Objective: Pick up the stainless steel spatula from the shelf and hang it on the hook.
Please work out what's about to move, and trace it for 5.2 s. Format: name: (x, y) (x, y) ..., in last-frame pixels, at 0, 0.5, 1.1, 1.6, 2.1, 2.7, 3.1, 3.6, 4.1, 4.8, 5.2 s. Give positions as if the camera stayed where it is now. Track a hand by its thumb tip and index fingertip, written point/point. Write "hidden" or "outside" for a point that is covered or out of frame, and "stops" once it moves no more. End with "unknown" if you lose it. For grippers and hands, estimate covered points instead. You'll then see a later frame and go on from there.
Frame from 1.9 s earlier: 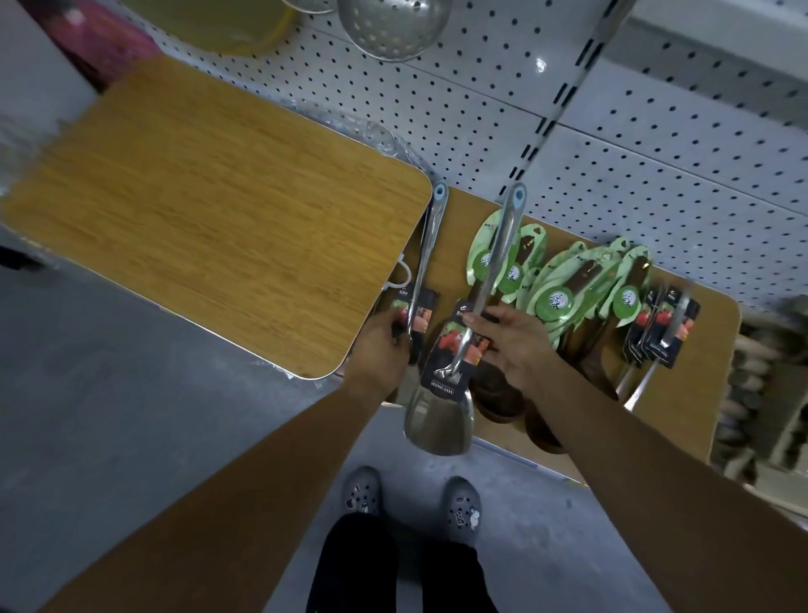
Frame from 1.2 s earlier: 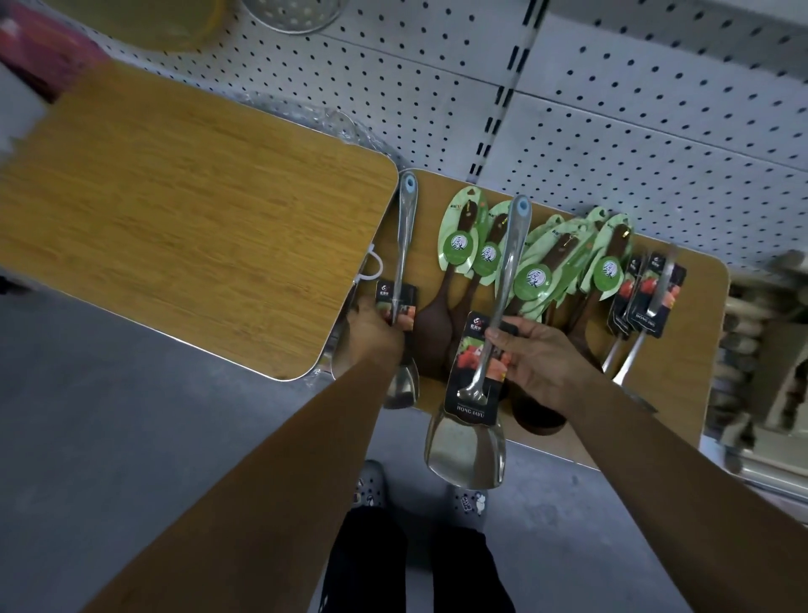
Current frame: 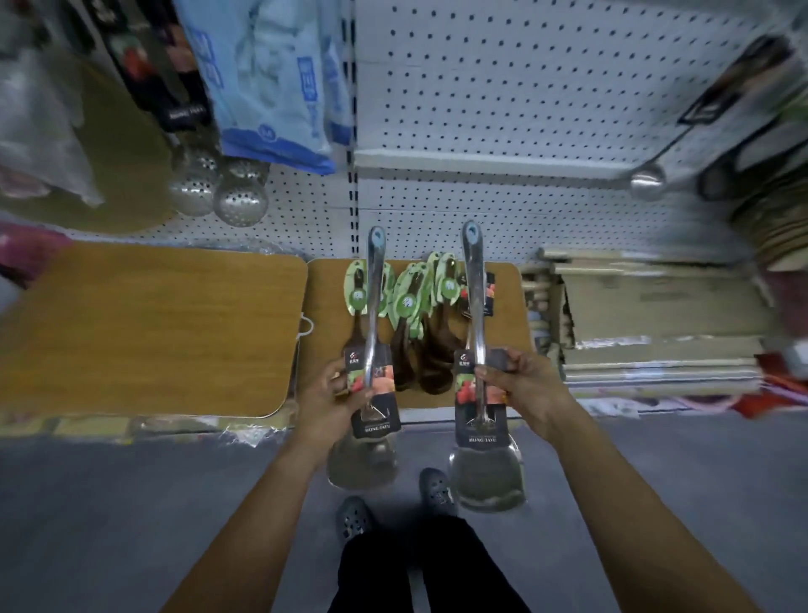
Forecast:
stainless steel spatula with black label: (480, 367) outside outside outside outside outside outside outside outside outside outside
stainless steel spatula with black label: (370, 359) (537, 371) outside outside outside outside outside outside outside outside outside
left hand: (374, 397)/(359, 369) (531, 426)/(526, 384) (807, 543)/(803, 488) outside/(806, 397) outside outside outside outside outside outside outside
right hand: (476, 376)/(474, 362) (686, 473)/(682, 445) outside outside outside outside outside outside outside outside outside

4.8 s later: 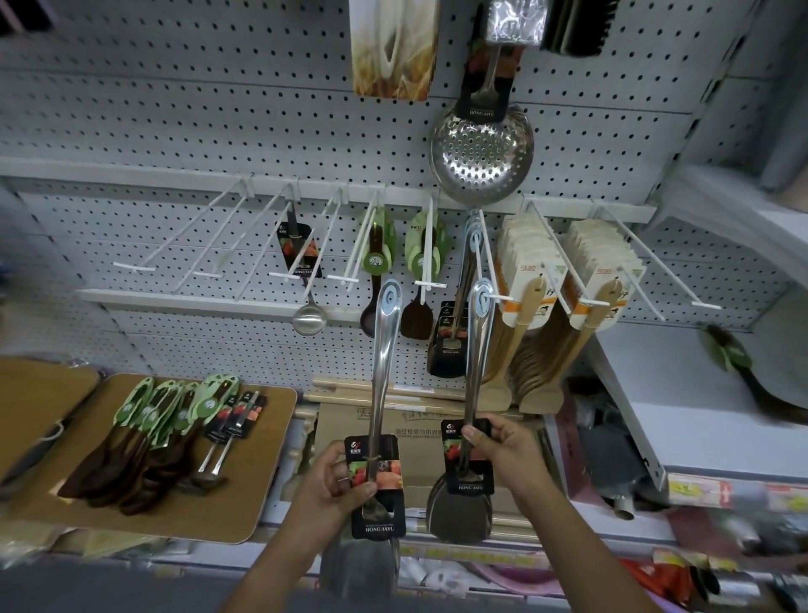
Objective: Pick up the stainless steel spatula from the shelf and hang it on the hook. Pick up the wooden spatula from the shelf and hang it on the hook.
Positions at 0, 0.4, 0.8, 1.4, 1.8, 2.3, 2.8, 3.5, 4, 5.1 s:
stainless steel spatula with black label: (471, 411) (471, 352) (466, 318) (472, 289) (472, 289) (472, 289) (472, 289) (472, 289) hidden hidden
stainless steel spatula with black label: (375, 441) (380, 426) (373, 414) (411, 429) (441, 440) (443, 455) (461, 445) (462, 392) (463, 336) (460, 321)
left hand: (376, 493)/(365, 455) (393, 490)/(369, 448) (380, 477)/(362, 438) (407, 474)/(399, 444) (434, 488)/(429, 457) (436, 503)/(431, 474) (451, 491)/(451, 469) (453, 431)/(450, 421) (460, 366)/(462, 359) (280, 437)/(248, 412)
right hand: (465, 430)/(461, 428) (465, 376)/(462, 376) (456, 343)/(455, 342) (452, 389)/(442, 382) (454, 393)/(453, 382) (451, 405)/(451, 395) (468, 399)/(472, 385) (467, 363)/(473, 354) (469, 314)/(473, 304) (347, 418)/(362, 374)

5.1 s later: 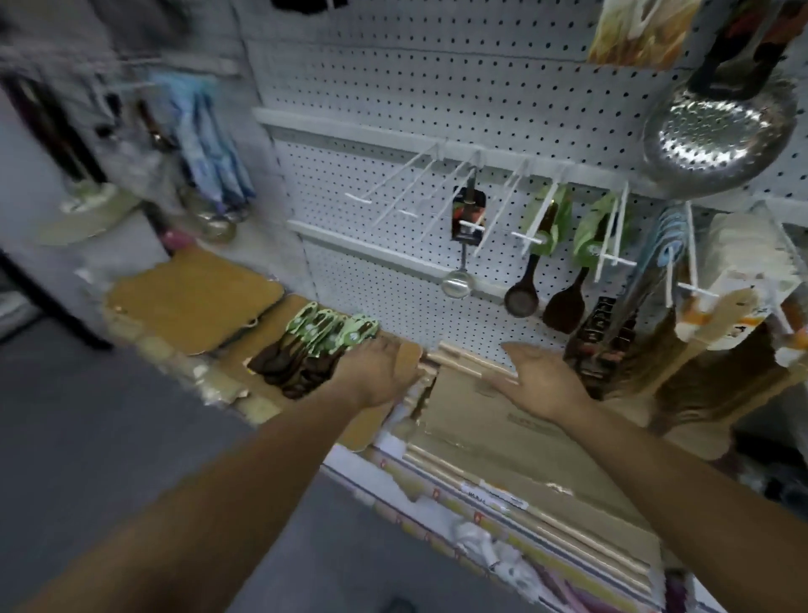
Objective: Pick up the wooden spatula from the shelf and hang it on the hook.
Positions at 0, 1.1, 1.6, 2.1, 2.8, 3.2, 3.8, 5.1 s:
dark wooden spatula with green card: (297, 345) (297, 345) (297, 345) (297, 345) (298, 342) (305, 344) (292, 343) (268, 347)
dark wooden spatula with green card: (283, 339) (283, 339) (283, 339) (283, 339) (285, 334) (288, 337) (271, 330) (240, 313)
left hand: (423, 367)/(398, 342) (173, 363)/(173, 340) (213, 324)/(215, 314) (237, 323)/(245, 316) (275, 337)/(273, 336) (281, 339)/(285, 336) (263, 333)/(265, 331) (218, 313)/(231, 307)
right hand: (483, 372)/(503, 341) (202, 356)/(239, 330) (222, 325)/(254, 309) (243, 335)/(265, 333) (281, 339)/(288, 341) (292, 339)/(300, 338) (283, 328)/(292, 334) (236, 338)/(240, 337)

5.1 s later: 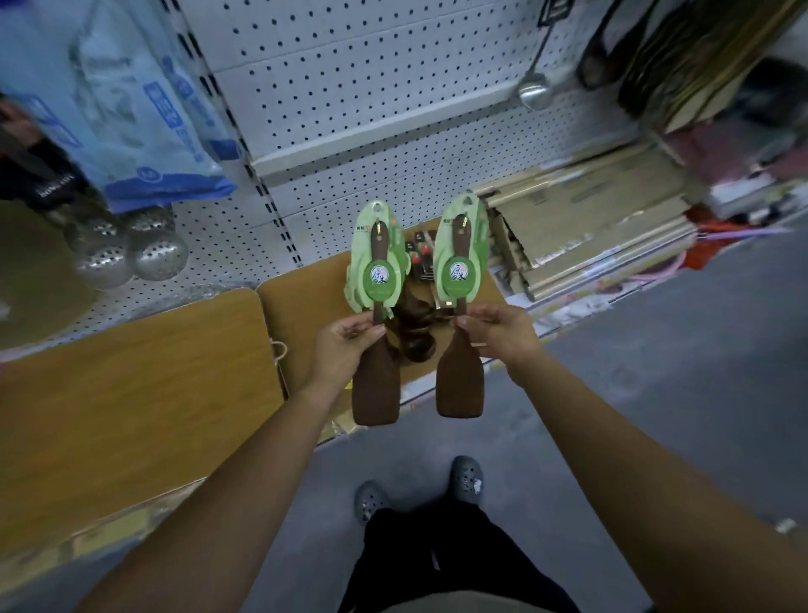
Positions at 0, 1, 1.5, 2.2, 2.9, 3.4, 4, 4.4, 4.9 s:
dark wooden spatula with green card: (461, 307) outside (797, 205) outside outside outside outside outside outside
dark wooden spatula with green card: (379, 313) (638, 285) (644, 216) (693, 164) (701, 146) (707, 141) (687, 155) (664, 161) (677, 150)
left hand: (382, 332)/(375, 315) (663, 306)/(656, 282) (668, 225)/(662, 207) (728, 166)/(724, 149) (736, 148)/(733, 131) (744, 143)/(736, 126) (720, 158)/(714, 142) (694, 163)/(688, 149) (708, 153)/(706, 137)
right hand: (459, 322)/(460, 317) (767, 319)/(757, 310) (752, 234)/(742, 228) (782, 151)/(772, 147) (798, 113)/(791, 103) outside (746, 32)/(739, 33) (694, 9)/(702, 5) (671, 27)/(660, 29)

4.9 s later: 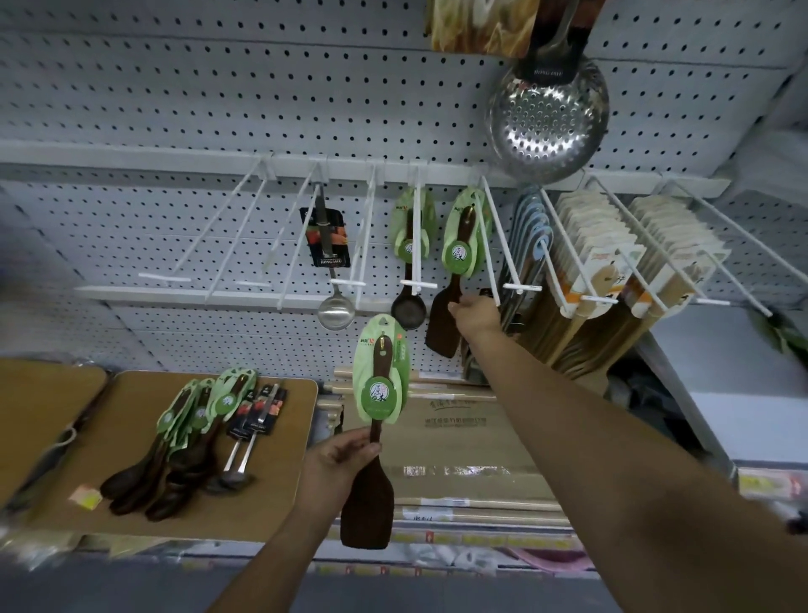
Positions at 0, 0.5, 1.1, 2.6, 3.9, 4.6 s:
dark wooden spatula with green card: (454, 278) (492, 275) (492, 275) (492, 275) hidden hidden
dark wooden spatula with green card: (376, 430) (413, 428) (433, 423) (464, 383) (457, 282) (451, 295)
left hand: (378, 450)/(380, 432) (421, 452)/(421, 436) (444, 453)/(443, 438) (471, 408)/(471, 397) (443, 351)/(439, 331) (325, 438)/(290, 414)
right hand: (454, 305)/(463, 301) (449, 350)/(440, 350) (453, 380)/(452, 370) (491, 335)/(492, 325) (483, 285)/(484, 299) (396, 403)/(396, 361)

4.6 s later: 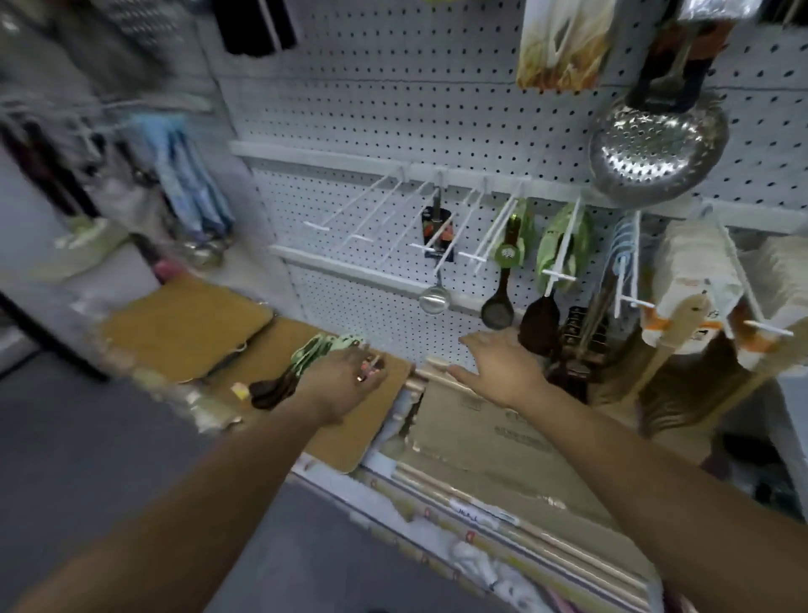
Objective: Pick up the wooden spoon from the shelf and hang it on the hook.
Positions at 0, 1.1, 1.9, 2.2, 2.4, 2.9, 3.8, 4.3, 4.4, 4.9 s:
dark wooden spoon with green card: (289, 369) (289, 369) (289, 369) (289, 369) (289, 369) (289, 369) (291, 365) (281, 360) (278, 360) (266, 347)
dark wooden spoon with green card: (328, 369) (328, 369) (328, 369) (328, 369) (328, 369) (328, 369) (329, 370) (330, 371) (327, 368) (315, 358)
left hand: (387, 368)/(370, 349) (164, 419)/(158, 394) (218, 371)/(219, 355) (223, 372)/(234, 354) (219, 371)/(229, 360) (243, 379)/(250, 368) (289, 371)/(292, 368) (279, 368)/(280, 364) (276, 367)/(278, 364) (262, 352)/(267, 352)
right hand: (448, 364)/(462, 336) (198, 411)/(231, 386) (246, 364)/(273, 357) (252, 368)/(279, 361) (249, 373)/(278, 372) (286, 394)/(296, 389) (316, 373)/(323, 381) (316, 371)/(329, 377) (313, 370)/(326, 375) (301, 366)/(307, 365)

